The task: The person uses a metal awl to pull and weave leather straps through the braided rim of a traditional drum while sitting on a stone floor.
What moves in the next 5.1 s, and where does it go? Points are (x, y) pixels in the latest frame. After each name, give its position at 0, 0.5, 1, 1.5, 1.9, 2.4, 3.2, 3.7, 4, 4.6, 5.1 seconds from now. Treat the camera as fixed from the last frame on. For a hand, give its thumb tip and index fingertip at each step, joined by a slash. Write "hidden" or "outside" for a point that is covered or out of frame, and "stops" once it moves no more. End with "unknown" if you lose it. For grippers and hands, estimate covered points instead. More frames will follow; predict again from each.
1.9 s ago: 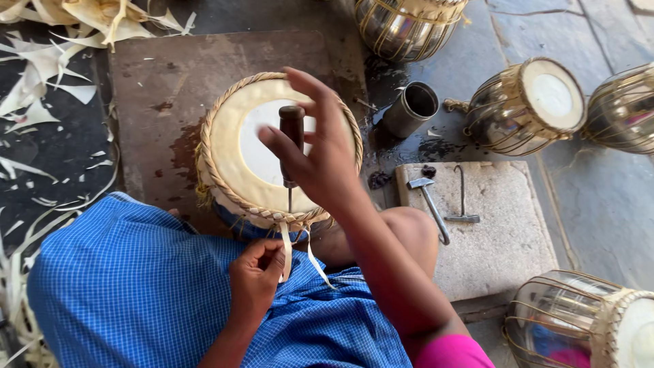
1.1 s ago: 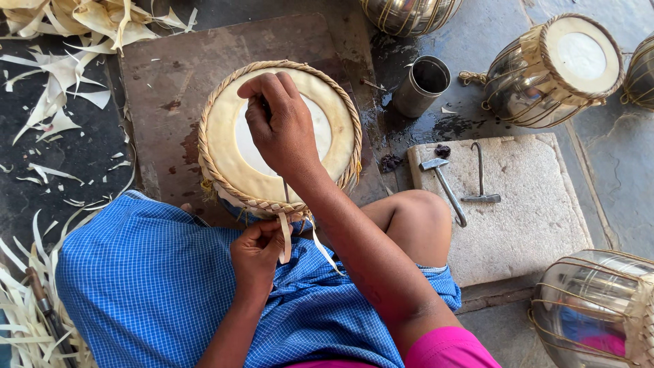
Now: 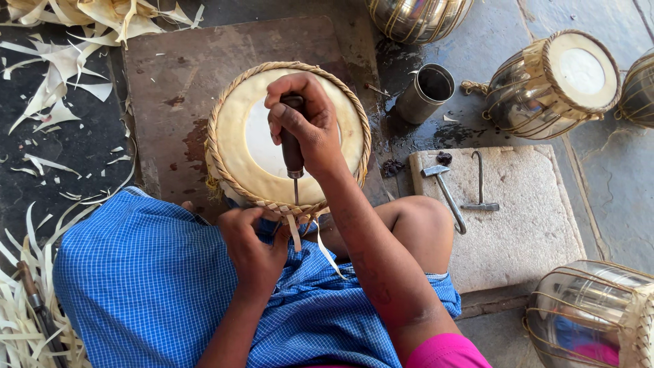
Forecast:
metal awl with dark wooden handle: (293, 148) (266, 72) (352, 17) (324, 256) (324, 256) (324, 256) (324, 256) (324, 256) (324, 256) (368, 211) (431, 59)
drum with braided rim and cream head: (288, 143) (273, 99) (292, 118) (286, 112) (286, 112) (289, 107) (289, 108) (297, 104) (296, 101) (289, 107) (282, 121)
cream leather strap: (294, 233) (273, 161) (285, 186) (288, 179) (297, 149) (315, 162) (325, 167) (296, 130) stops
left hand: (286, 217)/(262, 203) (272, 153)/(285, 137) (285, 177)/(298, 169) (293, 185)/(276, 153) (288, 179)/(276, 153) (289, 174)/(275, 147) (293, 176)/(278, 154) (302, 175)/(284, 149) (301, 175)/(283, 147) (285, 141)/(273, 128) (302, 142)/(291, 128)
right hand: (281, 107)/(281, 91) (256, 22)/outside outside (314, 187)/(307, 165) (312, 135)/(314, 132) (292, 162)/(290, 151) (302, 157)/(302, 151) (477, 136)/(487, 120) (392, 210)/(385, 193) (375, 225)/(362, 200) (423, 63)/(438, 44)

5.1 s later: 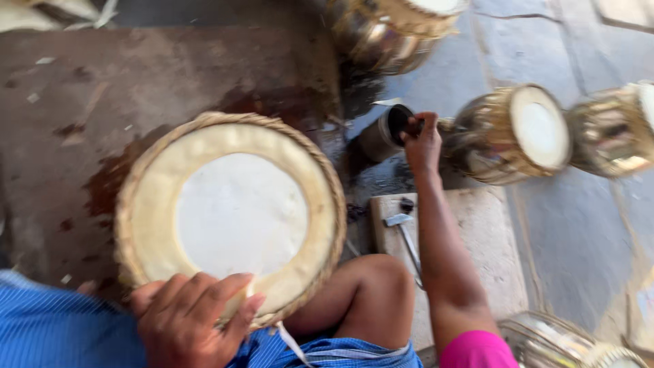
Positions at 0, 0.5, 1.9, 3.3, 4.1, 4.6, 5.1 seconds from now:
metal awl with dark wooden handle: (411, 127) (477, 223) (211, 287) (251, 257) stops
drum with braided rim and cream head: (233, 221) (227, 218) (215, 221) (237, 218) (230, 219) stops
cream leather strap: (292, 344) (292, 344) (292, 344) (267, 309) (284, 333) (252, 340) (254, 328)
left hand: (261, 292)/(246, 274) (254, 288)/(244, 290) (239, 289)/(225, 297) (240, 254)/(229, 255) (250, 299)/(270, 302) (280, 350)/(278, 331) (251, 316)/(252, 306)
right hand: (402, 129)/(419, 112) (526, 179)/(506, 168) (185, 285)/(201, 309) (265, 336)/(253, 337) (319, 316)/(314, 317) (271, 356)/(273, 349) (303, 261)/(317, 253)

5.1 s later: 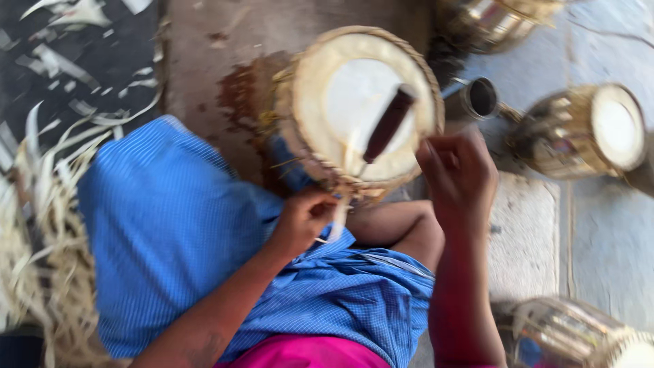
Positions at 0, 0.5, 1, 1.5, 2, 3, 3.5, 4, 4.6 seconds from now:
metal awl with dark wooden handle: (385, 129) (365, 135) (364, 136) (379, 138) (372, 131) (357, 254) (351, 300) stops
drum with braided rim and cream head: (360, 110) (360, 110) (360, 110) (360, 110) (355, 111) (377, 122) (366, 109) stops
cream leather strap: (338, 218) (330, 218) (329, 218) (341, 211) (349, 210) (358, 201) (362, 196) (371, 196) (370, 197)
left hand: (337, 210)/(338, 203) (325, 210)/(325, 204) (333, 209)/(333, 202) (348, 200)/(327, 196) (357, 198)/(371, 182) (363, 203)/(383, 200) (367, 192)/(382, 177) (380, 194)/(372, 175) (371, 207)/(367, 162)
right hand: (417, 147)/(427, 145) (369, 76)/(365, 70) (367, 77)/(361, 70) (399, 82)/(399, 82) (379, 92)/(390, 61) outside (378, 235)/(379, 221) (396, 179)/(407, 167) (394, 176)/(401, 163)

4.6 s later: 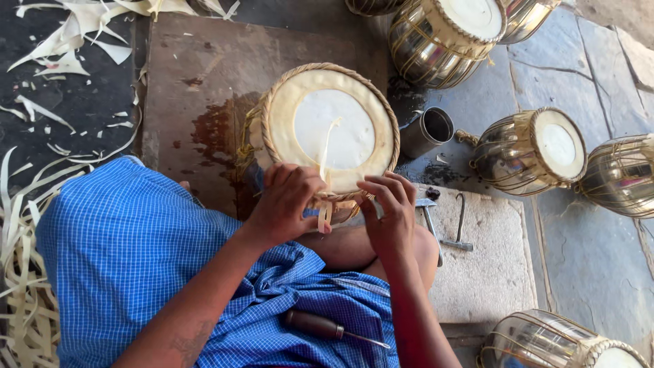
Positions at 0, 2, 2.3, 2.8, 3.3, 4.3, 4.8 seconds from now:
metal awl with dark wooden handle: (327, 329) (327, 329) (294, 316) (397, 287) (413, 234) (390, 311) (390, 296)
drum with braided rim and cream head: (325, 135) (329, 137) (327, 135) (312, 152) (310, 150) (308, 146) (305, 145)
cream leather strap: (325, 217) (367, 186) stops
left hand: (332, 228)/(323, 185) (332, 211)/(328, 200) (332, 210)/(327, 199) (325, 231)/(332, 216) (327, 237)/(331, 214) (323, 232)/(324, 222) (322, 233)/(322, 223)
right hand: (354, 198)/(359, 185) (393, 195)/(393, 179) (303, 329)/(301, 309) (393, 300)/(386, 261) (453, 237)/(477, 220) (393, 333)/(387, 281) (392, 311)/(387, 265)

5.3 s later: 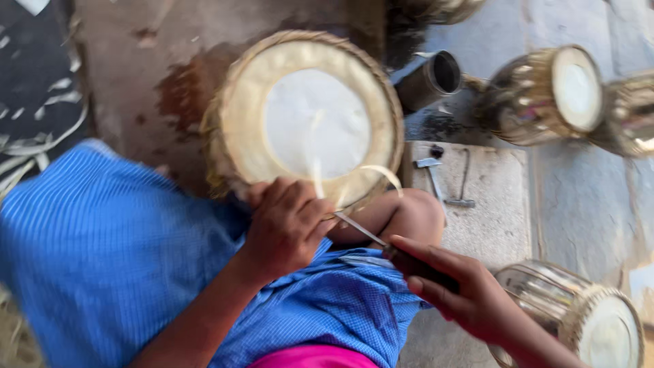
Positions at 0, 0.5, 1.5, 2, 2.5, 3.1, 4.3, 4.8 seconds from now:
metal awl with dark wooden handle: (404, 260) (365, 266) (360, 270) (370, 280) (349, 257) (342, 258) (346, 308) (346, 308)
drum with braided rim and cream head: (307, 125) (308, 122) (320, 133) (320, 134) (324, 133) (320, 130) (322, 126) (321, 124)
cream leather strap: (316, 158) (316, 158) (368, 235) (367, 231) (339, 181) (330, 180) (346, 215) (352, 233)
left hand: (334, 221)/(332, 210) (335, 221)/(337, 207) (347, 219)/(357, 210) (368, 249)/(357, 241) (334, 185)/(326, 182) (326, 190)/(316, 193) (336, 211)/(332, 205) (333, 222)/(333, 202)
right hand: (411, 287)/(398, 241) (375, 292)/(377, 249) (362, 230)/(356, 236) (369, 242)/(357, 215) (331, 277)/(338, 228) (330, 273)/(331, 231) (351, 242)/(357, 220) (409, 241)/(394, 235)

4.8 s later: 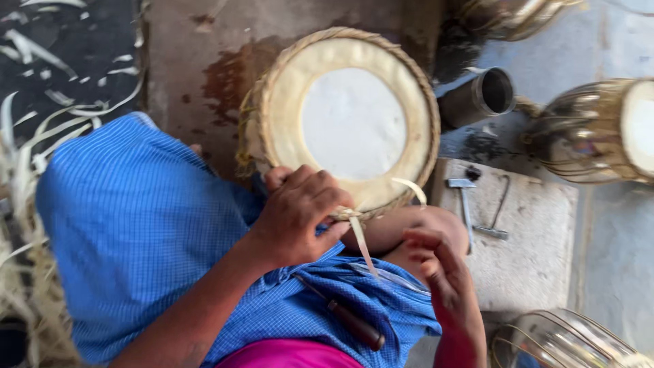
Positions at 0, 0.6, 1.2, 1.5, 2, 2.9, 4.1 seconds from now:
metal awl with dark wooden handle: (345, 317) (345, 317) (342, 314) (399, 311) (484, 225) (438, 267) (401, 290)
left hand: (344, 226)/(347, 206) (347, 233)/(342, 218) (348, 226)/(351, 211) (349, 229)/(361, 212) (350, 230)/(357, 217) stops
right hand: (423, 261)/(408, 251) (371, 243)/(367, 259) (361, 340)/(359, 308) (419, 328)/(425, 289) (605, 266)/(596, 229) (462, 299)/(472, 268) (396, 314)/(410, 271)

